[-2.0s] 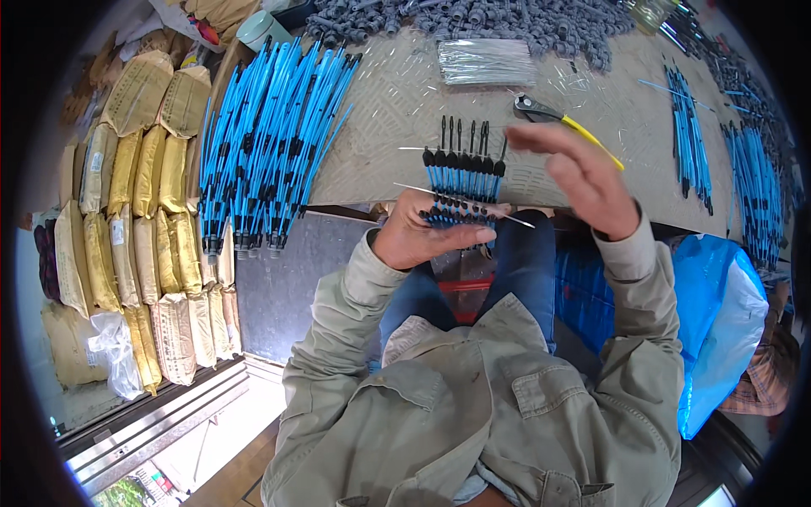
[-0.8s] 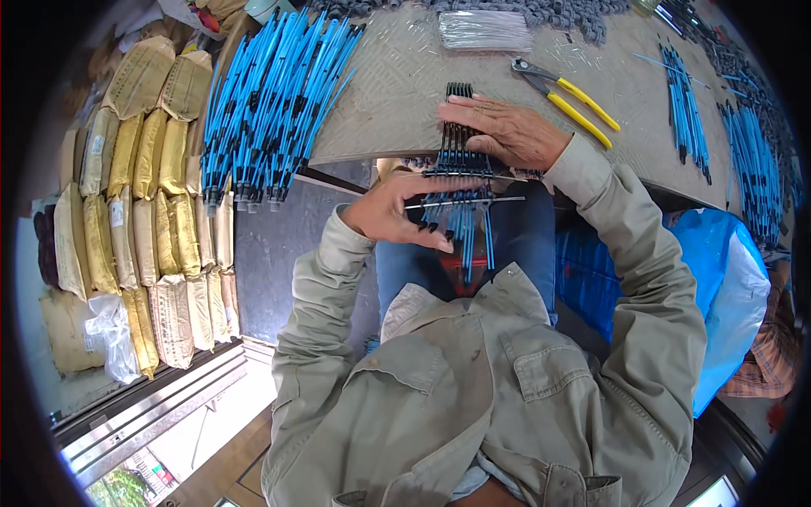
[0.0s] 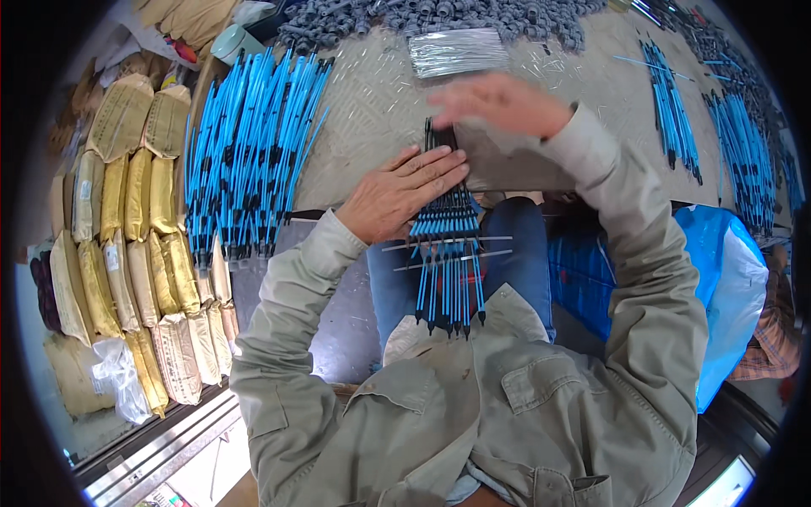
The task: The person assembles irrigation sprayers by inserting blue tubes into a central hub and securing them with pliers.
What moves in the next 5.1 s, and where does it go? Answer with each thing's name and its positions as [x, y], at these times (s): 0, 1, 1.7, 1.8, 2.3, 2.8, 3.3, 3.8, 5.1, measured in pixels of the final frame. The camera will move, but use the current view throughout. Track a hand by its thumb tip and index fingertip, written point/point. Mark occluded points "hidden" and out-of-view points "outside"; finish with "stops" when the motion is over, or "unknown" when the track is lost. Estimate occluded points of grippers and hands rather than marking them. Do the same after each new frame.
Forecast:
bundle of blue rods with black connectors: [445, 228] [442, 220] [440, 223] [440, 225] [438, 232] [440, 233] [441, 256] [431, 324] [527, 302]
left hand: [416, 223]/[463, 166] [410, 211]/[462, 164] [416, 200]/[458, 167] [413, 211]/[457, 168] [410, 218]/[450, 172] [413, 236]/[448, 175] [439, 277]/[465, 205] [433, 291]/[441, 227] [514, 343]/[526, 298]
right hand: [454, 107]/[428, 101] [500, 127]/[482, 119] [496, 122]/[476, 117] [493, 124]/[473, 119] [466, 128]/[456, 123] [445, 129]/[445, 123] [499, 279]/[490, 255] [413, 337]/[404, 327] [511, 332]/[486, 292]

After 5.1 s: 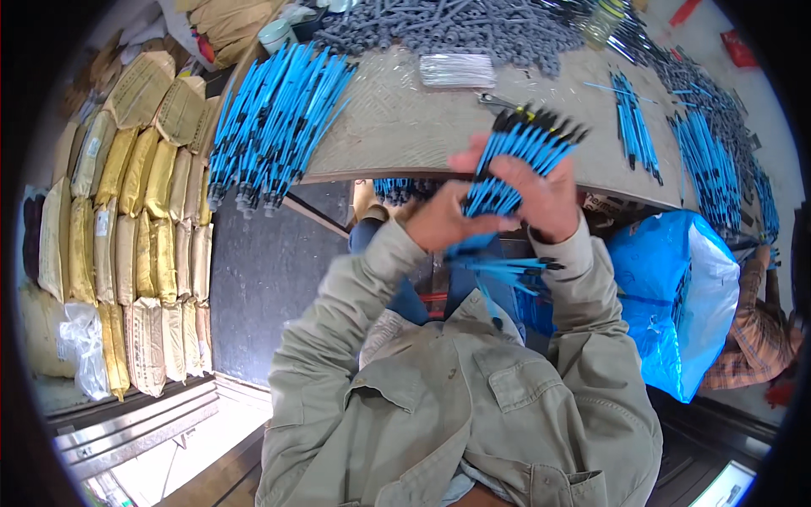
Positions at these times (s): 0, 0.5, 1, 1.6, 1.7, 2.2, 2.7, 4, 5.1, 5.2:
bundle of blue rods with black connectors: [509, 175] [523, 206] [530, 210] [501, 238] [500, 243] [506, 237] [509, 230] [502, 230] [508, 233] [510, 231]
gray plastic hub: hidden hidden hidden [456, 199] [461, 200] [476, 195] [485, 186] [476, 188] [477, 198] [482, 206]
left hand: [503, 241]/[509, 206] [467, 159]/[471, 151] [405, 34]/[394, 27] [452, 191]/[461, 182] [453, 196]/[461, 186] [464, 198]/[467, 182] [487, 205]/[476, 175] [478, 202]/[470, 180] [477, 208]/[478, 189] [479, 214]/[483, 195]
right hand: [501, 155]/[481, 136] [511, 198]/[499, 190] [521, 208]/[506, 205] [488, 233]/[475, 230] [487, 237]/[473, 233] [494, 228]/[480, 214] [496, 224]/[486, 209] [489, 224]/[479, 206] [492, 219]/[495, 211] [501, 213]/[499, 207]

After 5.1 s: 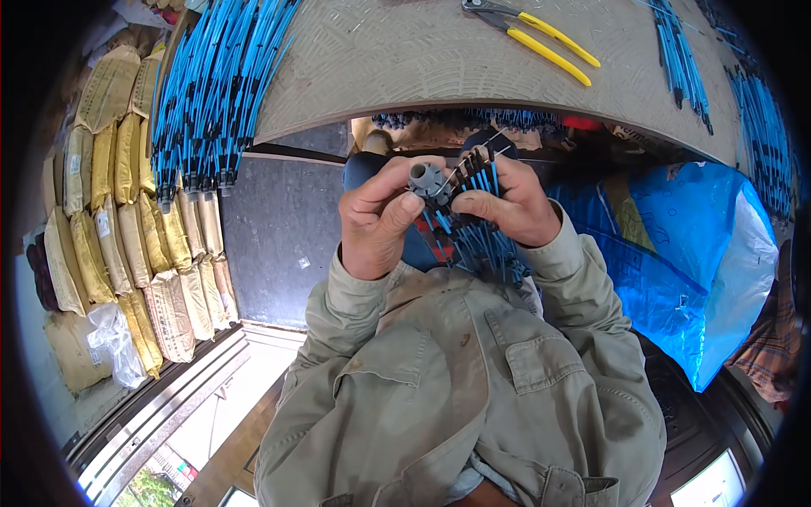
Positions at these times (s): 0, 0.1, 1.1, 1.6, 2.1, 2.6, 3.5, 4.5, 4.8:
bundle of blue rods with black connectors: [479, 231] [479, 231] [478, 247] [463, 249] [454, 242] [450, 246] [472, 267] [455, 231] [452, 224]
gray plastic hub: [426, 180] [432, 194] [427, 212] [419, 220] [410, 212] [410, 222] [438, 275] [418, 183] [408, 181]
left hand: [421, 201]/[431, 160] [422, 214]/[438, 171] [413, 225]/[435, 194] [404, 232]/[428, 203] [395, 226]/[424, 200] [390, 233]/[423, 212] [425, 328]/[458, 257] [428, 207]/[417, 162] [416, 199]/[407, 158]
right hand: [454, 209]/[465, 190] [464, 203]/[468, 186] [467, 230]/[459, 217] [454, 245]/[453, 229] [446, 232]/[447, 222] [439, 244]/[435, 222] [464, 298]/[456, 261] [437, 214]/[458, 201] [443, 205]/[447, 185]

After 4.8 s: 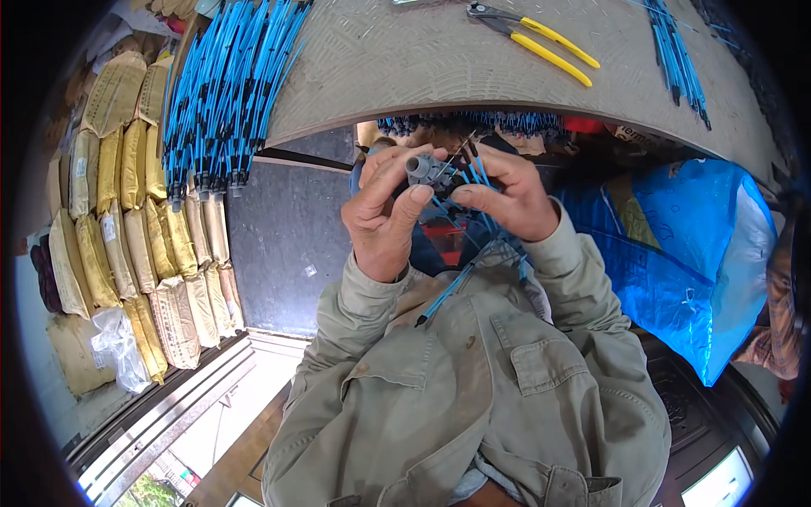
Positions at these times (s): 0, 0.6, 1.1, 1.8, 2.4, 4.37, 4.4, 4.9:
bundle of blue rods with black connectors: [466, 213] [458, 224] [454, 204] [453, 216] [468, 207] [288, 286] [288, 292] [282, 285]
gray plastic hub: [424, 171] [422, 175] [413, 172] [417, 178] [421, 195] [232, 299] [239, 305] [281, 292]
yellow-handled pliers: [531, 37] [531, 37] [531, 37] [531, 37] [531, 37] [514, 38] [518, 37] [445, 210]
left hand: [433, 188]/[423, 149] [433, 197]/[425, 159] [431, 186]/[421, 153] [434, 190]/[425, 158] [441, 204]/[433, 169] [287, 269]/[262, 267] [282, 277]/[257, 275] [305, 282]/[282, 274]
right hand: [457, 196]/[460, 177] [454, 214]/[446, 183] [458, 207]/[459, 174] [480, 201]/[456, 177] [479, 218]/[466, 187] [515, 72]/[528, 60] [519, 57]/[536, 46] [390, 247]/[367, 235]

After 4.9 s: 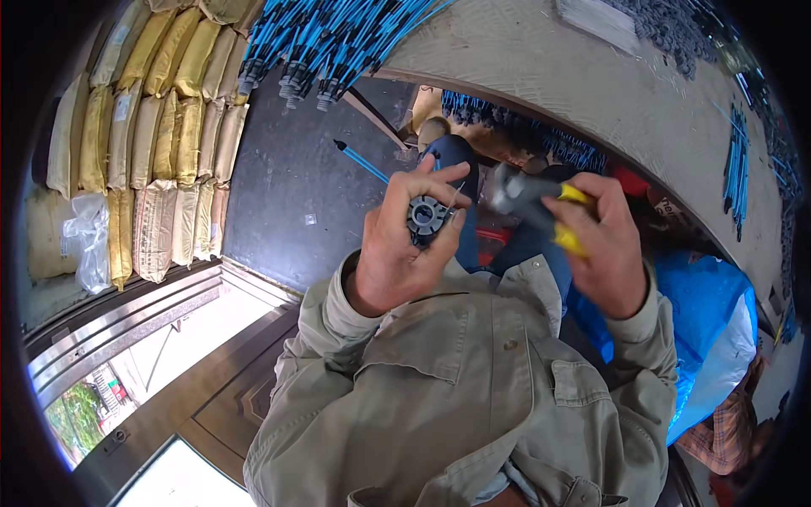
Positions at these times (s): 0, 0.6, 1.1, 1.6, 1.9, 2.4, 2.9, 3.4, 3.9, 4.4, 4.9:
bundle of blue rods with black connectors: [431, 209] [426, 209] [410, 201] [400, 205] [411, 202] [392, 206] [417, 236] [415, 222] [423, 234] [410, 224] [393, 235]
gray plastic hub: [424, 217] [424, 226] [410, 214] [400, 216] [411, 214] [394, 214] [431, 244] [427, 231] [434, 244] [415, 235] [404, 239]
yellow-handled pliers: [545, 205] [484, 104] [511, 209] [503, 219] [509, 205] [513, 192] [533, 254] [526, 270] [527, 281] [518, 235] [509, 236]
left hand: [459, 217]/[449, 195] [451, 231]/[441, 206] [433, 212]/[423, 191] [431, 214]/[413, 193] [437, 210]/[425, 189] [419, 211]/[405, 193] [466, 269]/[468, 213] [448, 304]/[471, 217] [450, 312]/[483, 236] [460, 294]/[458, 212] [440, 298]/[440, 220]
right hand: [568, 221]/[558, 199] [458, 187]/[444, 156] [530, 195]/[525, 170] [517, 217]/[511, 200] [500, 185]/[515, 166] [503, 150]/[506, 147] [564, 268]/[553, 221] [561, 300]/[537, 225] [575, 301]/[546, 240] [550, 228]/[535, 197] [524, 262]/[528, 218]

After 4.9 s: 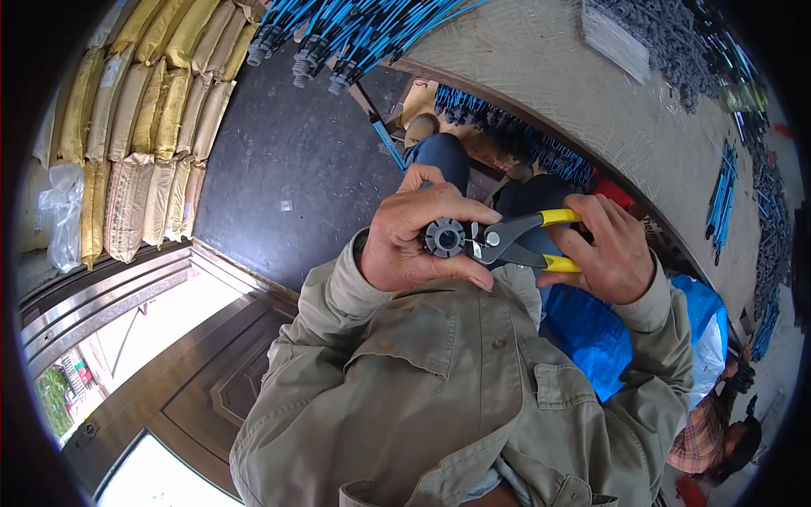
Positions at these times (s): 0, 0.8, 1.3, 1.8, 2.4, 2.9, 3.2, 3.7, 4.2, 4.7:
bundle of blue rods with black connectors: [433, 231] [468, 222] [447, 200] [438, 228] [461, 224] [466, 231] [455, 236] [447, 221] [438, 225] [476, 250]
gray plastic hub: [445, 237] [535, 251] [451, 227] [408, 248] [439, 226] [449, 234] [434, 235] [425, 213] [417, 218] [452, 251]
yellow-handled pliers: [526, 241] [542, 178] [502, 167] [488, 156] [554, 201] [570, 204] [516, 151] [560, 210] [537, 217] [549, 274]
left hand: [477, 301]/[486, 221] [275, 322]/[319, 134] [488, 295]/[450, 136] [462, 246]/[465, 180] [500, 245]/[487, 217] [492, 246]/[491, 228] [478, 245]/[478, 230] [473, 228]/[469, 209] [469, 234]/[461, 212] [484, 311]/[512, 237]
right hand: [549, 269]/[562, 228] [503, 222]/[496, 207] [469, 214]/[463, 198] [455, 197]/[455, 181] [584, 190]/[580, 170] [504, 252]/[511, 245] [498, 229]/[491, 212] [552, 174]/[566, 175] [555, 204]/[565, 190] [586, 307]/[537, 280]

